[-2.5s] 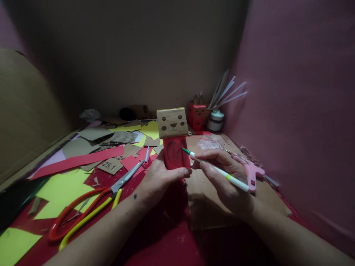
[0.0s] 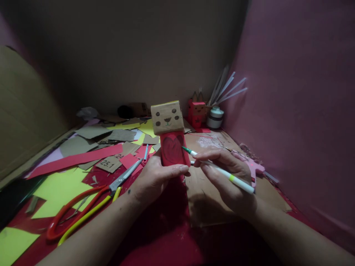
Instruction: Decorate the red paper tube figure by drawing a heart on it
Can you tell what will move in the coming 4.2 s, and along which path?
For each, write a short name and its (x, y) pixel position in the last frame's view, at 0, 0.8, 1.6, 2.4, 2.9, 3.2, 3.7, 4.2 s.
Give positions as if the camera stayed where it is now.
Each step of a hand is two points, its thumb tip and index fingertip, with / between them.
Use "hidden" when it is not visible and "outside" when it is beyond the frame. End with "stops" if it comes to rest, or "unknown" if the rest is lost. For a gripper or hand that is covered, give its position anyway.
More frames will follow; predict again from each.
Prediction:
white brush pen with green tip: (219, 170) (218, 175) (220, 171) (219, 173) (216, 175) (216, 177) (216, 173) (215, 181)
right hand: (200, 166)/(195, 162) (200, 170)/(194, 171) (202, 166)/(202, 165) (200, 168)/(197, 166) (200, 171)/(196, 169) (201, 174)/(194, 173) (202, 171)/(195, 170) (200, 177)/(191, 179)

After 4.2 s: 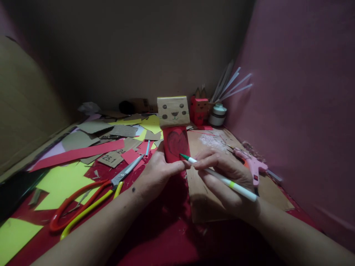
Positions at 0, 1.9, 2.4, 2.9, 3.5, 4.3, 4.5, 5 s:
red paper figure with cardboard head: (175, 129) hidden hidden (179, 131) (181, 132) (181, 132) (180, 132) (183, 134)
white brush pen with green tip: (219, 177) (221, 172) (222, 170) (222, 173) (222, 171) (222, 170) (217, 175) (217, 177)
right hand: (203, 173)/(195, 175) (205, 168)/(197, 165) (205, 166)/(199, 159) (205, 168)/(198, 164) (205, 167)/(198, 160) (206, 168)/(199, 160) (203, 171)/(194, 164) (203, 175)/(192, 168)

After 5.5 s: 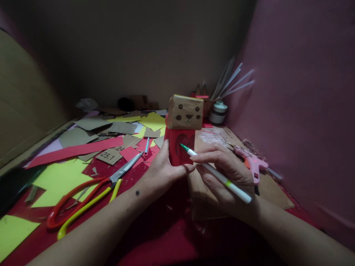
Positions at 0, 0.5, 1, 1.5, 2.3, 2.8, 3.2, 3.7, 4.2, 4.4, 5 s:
white brush pen with green tip: (216, 173) (217, 173) (216, 174) (216, 178) (218, 176) (219, 178) (217, 176) (216, 181) (215, 179) (215, 181) (216, 178)
right hand: (201, 171)/(192, 163) (201, 171)/(191, 164) (201, 173)/(192, 166) (202, 175)/(189, 174) (204, 173)/(195, 175) (204, 175)/(193, 175) (197, 170)/(194, 162) (200, 174)/(192, 169) (199, 173)/(192, 167) (198, 174)/(191, 168) (202, 171)/(194, 165)

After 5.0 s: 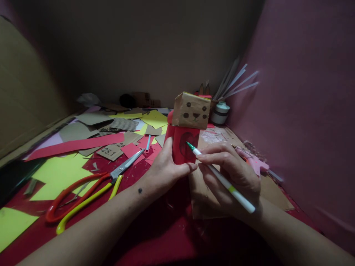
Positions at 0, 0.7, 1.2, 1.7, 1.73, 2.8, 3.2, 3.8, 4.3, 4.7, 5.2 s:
white brush pen with green tip: (220, 177) (218, 176) (218, 179) (220, 181) (220, 182) (227, 185) (227, 186) (229, 186) (229, 187) stops
left hand: (197, 162)/(187, 144) (198, 163)/(189, 145) (202, 160)/(188, 144) (206, 160)/(195, 143) (206, 160)/(195, 144) (203, 160)/(196, 142) (202, 162)/(188, 143) (200, 163)/(187, 145) (200, 164)/(187, 145) (204, 163)/(191, 145) (204, 164)/(192, 147)
right hand: (205, 170)/(198, 164) (202, 169)/(195, 163) (203, 175)/(195, 168) (203, 175)/(194, 174) (203, 175)/(194, 175) (208, 174)/(199, 177) (206, 177)/(199, 182) (208, 176)/(198, 179) (206, 178)/(196, 182) stops

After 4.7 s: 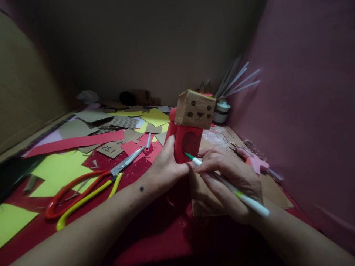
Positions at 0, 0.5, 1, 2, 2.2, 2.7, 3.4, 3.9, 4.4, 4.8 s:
white brush pen with green tip: (227, 184) (227, 184) (228, 185) (228, 184) (232, 186) (234, 185) (233, 183) (236, 185) (237, 181) (234, 182)
right hand: (205, 175)/(196, 179) (206, 175)/(196, 180) (206, 176)/(197, 181) (208, 176)/(198, 180) (209, 175)/(200, 180) (209, 172)/(202, 179) (209, 172)/(203, 179) (210, 171)/(204, 178) stops

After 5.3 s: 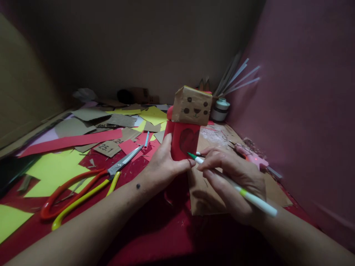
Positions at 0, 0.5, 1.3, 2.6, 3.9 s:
right hand: (208, 170)/(201, 176) (207, 173)/(200, 180) (208, 172)/(202, 177) (208, 172)/(201, 178) (212, 169)/(206, 169)

